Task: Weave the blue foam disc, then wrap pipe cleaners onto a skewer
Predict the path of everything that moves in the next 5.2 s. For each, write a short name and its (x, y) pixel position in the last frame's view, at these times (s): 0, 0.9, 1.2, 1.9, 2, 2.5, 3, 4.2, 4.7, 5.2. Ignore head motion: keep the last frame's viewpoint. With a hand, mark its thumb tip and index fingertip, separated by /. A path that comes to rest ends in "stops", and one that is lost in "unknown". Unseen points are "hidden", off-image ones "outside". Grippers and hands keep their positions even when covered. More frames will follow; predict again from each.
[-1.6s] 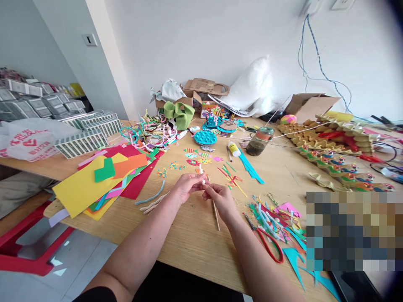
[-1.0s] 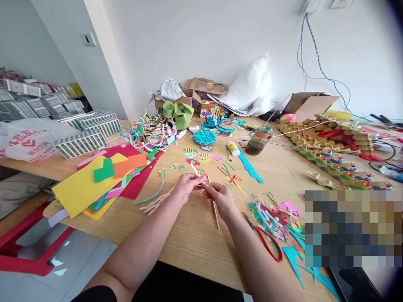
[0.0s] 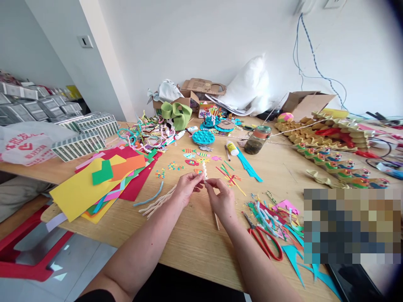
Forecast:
coiled cream pipe cleaner: (205, 169) (213, 169) (220, 172) (214, 175) (213, 174) (212, 174) (215, 174) (209, 196) (207, 196) (208, 191)
left hand: (206, 175)/(204, 180) (207, 177)/(206, 176) (210, 181)/(209, 179) (210, 182)/(209, 184) (210, 183)/(209, 185) (208, 184)/(207, 187) (210, 179)/(209, 181) (216, 186)/(215, 187) (216, 186)/(213, 189) (213, 184)/(211, 184)
right hand: (208, 184)/(204, 184) (214, 178)/(212, 178) (212, 179)/(210, 180) (209, 181)/(209, 182) (208, 181)/(208, 183) (208, 183)/(207, 186) (207, 182)/(206, 185) (214, 177)/(214, 186) (214, 177)/(213, 187) (219, 173)/(214, 184)

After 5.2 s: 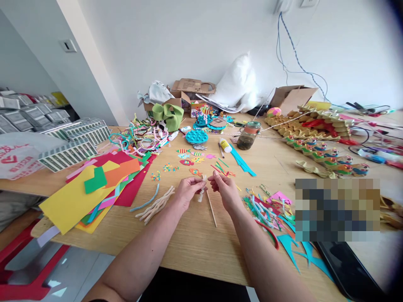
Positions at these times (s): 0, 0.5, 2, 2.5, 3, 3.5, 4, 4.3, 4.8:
coiled cream pipe cleaner: (202, 190) (198, 178) (203, 175) (206, 179) stops
long cream pipe cleaner: hidden hidden hidden (169, 191) (193, 164) (193, 172) (190, 181) (183, 185) (190, 185)
left hand: (208, 182)/(206, 183) (200, 175)/(199, 176) (147, 161)/(149, 161) (141, 160)/(146, 158) (177, 161)/(175, 160) (185, 165)/(185, 163) (183, 166)/(182, 167) (188, 170)/(187, 170) (192, 171)/(190, 171)
right hand: (213, 171)/(209, 182) (196, 190)/(199, 194) (196, 184)/(197, 184) (178, 189)/(178, 191) (207, 175)/(208, 181) (205, 184)/(205, 189) (207, 194)/(211, 198) (210, 194)/(210, 199) (210, 192)/(210, 197)

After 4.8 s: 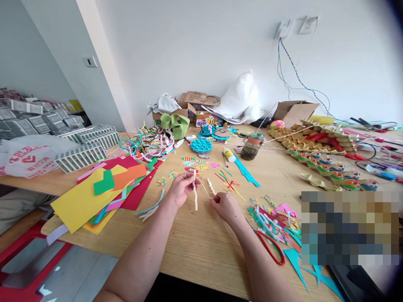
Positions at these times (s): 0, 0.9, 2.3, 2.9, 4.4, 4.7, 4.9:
long cream pipe cleaner: (195, 191) (210, 187) (226, 190) (227, 200) (216, 199) (217, 192) (216, 188)
wooden skewer: (212, 204) (193, 214) (203, 213) (195, 193) (191, 175) (201, 172) (191, 171)
left hand: (197, 178)/(196, 178) (212, 189)/(212, 190) (215, 198)/(217, 198) (202, 181)/(206, 181) (187, 171)/(183, 168) (192, 173)/(179, 159) (211, 190)/(217, 182)
right hand: (214, 200)/(213, 205) (212, 188)/(212, 189) (225, 182)/(225, 184) (224, 182)/(225, 186) (211, 191)/(211, 195) (218, 185)/(217, 191) (218, 186)/(217, 191)

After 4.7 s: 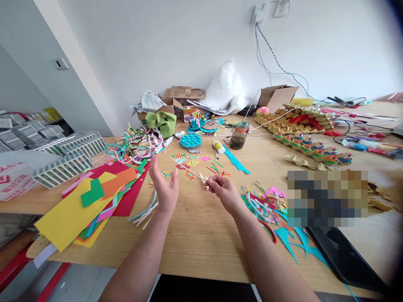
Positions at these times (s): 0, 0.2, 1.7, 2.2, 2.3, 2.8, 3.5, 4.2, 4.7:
wooden skewer: (187, 169) (177, 169) (192, 202) (196, 197) (197, 194) (202, 186) (202, 187) (195, 193) (194, 195)
left hand: (180, 171)/(166, 159) (201, 185)/(206, 176) (205, 188)/(207, 179) (205, 188)/(207, 180) (204, 188)/(207, 179) (198, 189)/(209, 180) (204, 188)/(207, 182) (203, 185)/(198, 188) (203, 185)/(199, 190)
right hand: (207, 179)/(208, 185) (207, 180)/(207, 186) (208, 180)/(209, 186) (208, 181)/(210, 186) (208, 180)/(209, 185) (207, 179)/(209, 186) (207, 182)/(210, 186) (201, 185)/(204, 192) (200, 186)/(203, 193)

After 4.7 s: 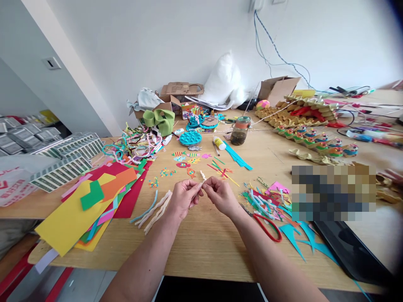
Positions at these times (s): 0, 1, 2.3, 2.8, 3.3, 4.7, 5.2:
long cream pipe cleaner: hidden (215, 196) (208, 195) (208, 180) (200, 174) hidden (201, 174)
wooden skewer: (195, 194) (193, 189) (198, 192) (192, 201) (187, 204) (189, 213) (190, 202)
left hand: (204, 184)/(201, 189) (201, 182)/(199, 184) (205, 191)/(206, 196) (209, 191)/(206, 196) (208, 193)/(206, 201) (201, 180)/(196, 186) (186, 174)/(187, 174)
right hand: (202, 185)/(205, 192) (207, 183)/(206, 180) (205, 186)/(203, 190) (205, 186)/(208, 187) (206, 185)/(207, 189) (203, 184)/(199, 187) (194, 196)/(192, 193)

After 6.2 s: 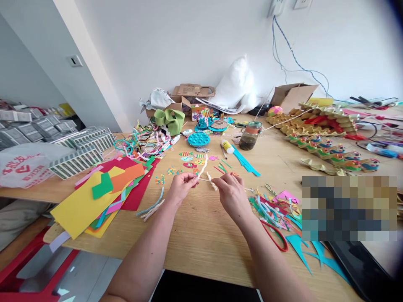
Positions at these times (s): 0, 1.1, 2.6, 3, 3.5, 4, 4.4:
long cream pipe cleaner: (203, 167) (224, 176) (221, 186) (219, 183) (211, 189) (209, 193) (214, 190)
wooden skewer: (219, 183) (222, 197) (214, 197) (223, 218) (205, 190) (204, 185) (206, 186)
left hand: (201, 178)/(199, 178) (210, 189)/(210, 190) (206, 183)/(208, 187) (207, 183)/(204, 188) (206, 182)/(202, 189) (206, 185)/(206, 186) (207, 188)/(209, 188)
right hand: (219, 183)/(210, 181) (213, 183)/(213, 188) (205, 187)/(207, 188) (207, 186)/(208, 188) (209, 190)/(204, 194) (209, 191)/(203, 193) (210, 189)/(206, 190)

